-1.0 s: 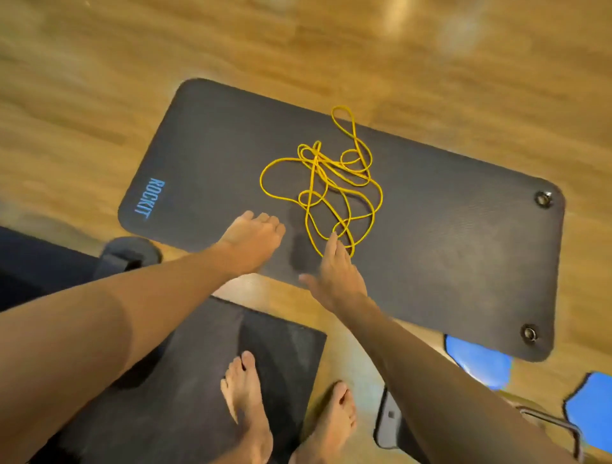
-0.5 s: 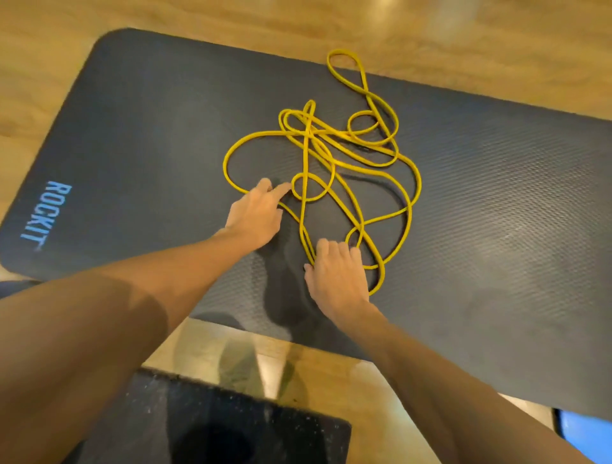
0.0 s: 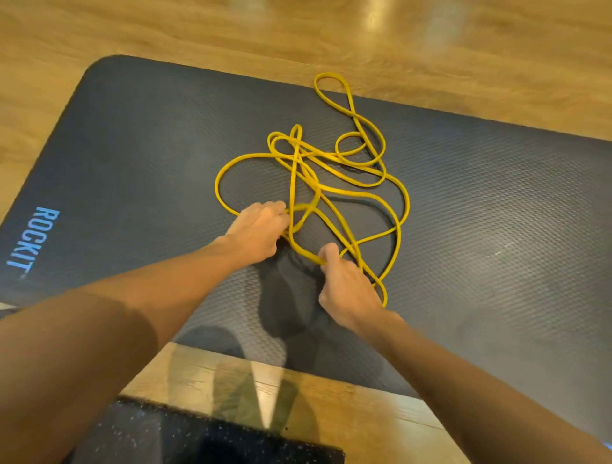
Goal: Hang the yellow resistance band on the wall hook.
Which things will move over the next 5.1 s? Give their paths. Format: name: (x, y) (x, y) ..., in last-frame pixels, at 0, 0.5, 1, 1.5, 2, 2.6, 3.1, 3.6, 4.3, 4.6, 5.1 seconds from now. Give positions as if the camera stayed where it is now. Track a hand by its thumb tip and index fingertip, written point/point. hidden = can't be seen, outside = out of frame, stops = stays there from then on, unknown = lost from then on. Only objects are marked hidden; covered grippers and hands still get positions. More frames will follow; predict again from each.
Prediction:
yellow resistance band: (320, 191) (375, 137) hidden hidden hidden hidden hidden hidden hidden hidden hidden
left hand: (277, 229)/(282, 224) (283, 42)/(267, 17) unknown
right hand: (327, 277)/(323, 261) (467, 115)/(476, 151) unknown

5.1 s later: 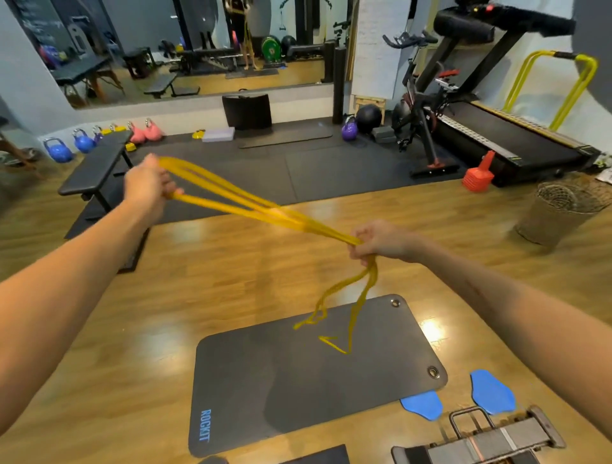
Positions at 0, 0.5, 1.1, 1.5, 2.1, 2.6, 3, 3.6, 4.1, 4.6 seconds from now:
yellow resistance band: (301, 228) (447, 319) outside hidden hidden hidden hidden hidden hidden hidden
left hand: (149, 158)/(157, 170) (464, 286)/(480, 248) unknown
right hand: (352, 255)/(353, 254) (457, 267)/(461, 270) unknown

